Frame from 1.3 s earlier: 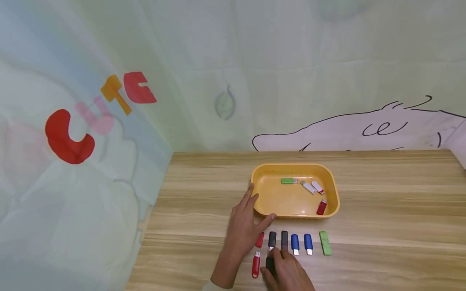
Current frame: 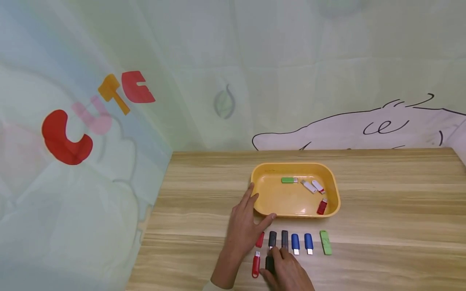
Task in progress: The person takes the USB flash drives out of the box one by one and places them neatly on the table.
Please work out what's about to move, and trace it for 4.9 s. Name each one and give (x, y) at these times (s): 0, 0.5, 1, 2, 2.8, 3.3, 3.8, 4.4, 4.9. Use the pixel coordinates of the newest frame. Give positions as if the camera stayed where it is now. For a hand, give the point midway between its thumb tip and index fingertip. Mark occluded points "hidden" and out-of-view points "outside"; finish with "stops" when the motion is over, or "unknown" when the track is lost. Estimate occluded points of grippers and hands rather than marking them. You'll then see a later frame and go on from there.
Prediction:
right hand: (256, 262) (256, 262) (256, 262) (264, 247) (270, 230) (276, 217) (280, 199) (283, 187) (283, 181)

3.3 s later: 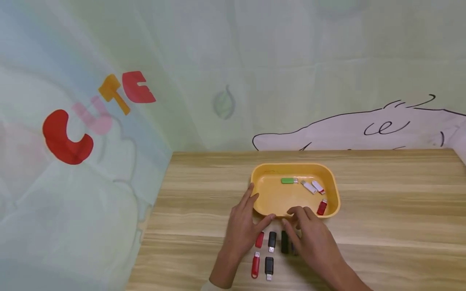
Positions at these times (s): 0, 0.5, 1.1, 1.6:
right hand: (275, 217) (280, 200) (283, 187) (283, 182)

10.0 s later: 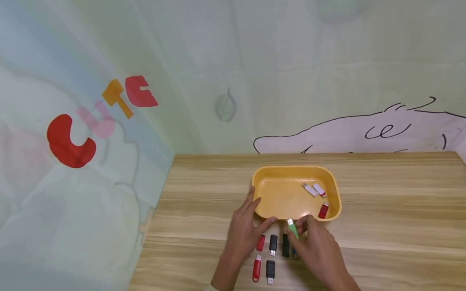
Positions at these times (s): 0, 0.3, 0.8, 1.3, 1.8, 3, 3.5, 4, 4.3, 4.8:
green USB flash drive with exposed plug: (293, 229) (292, 236) (293, 246) (288, 260) (288, 267) (287, 269) (284, 270) (284, 272) (286, 274) (288, 273)
right hand: (283, 227) (283, 234) (284, 245) (277, 260) (277, 265) (275, 271) (273, 276) (269, 275) (271, 278) (271, 279)

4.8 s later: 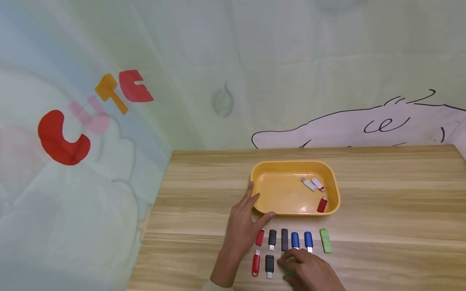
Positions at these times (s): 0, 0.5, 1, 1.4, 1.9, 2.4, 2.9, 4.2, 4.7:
right hand: (271, 274) (270, 275) (270, 277) (268, 277) (267, 276) (273, 257) (289, 238) (306, 191) (304, 182)

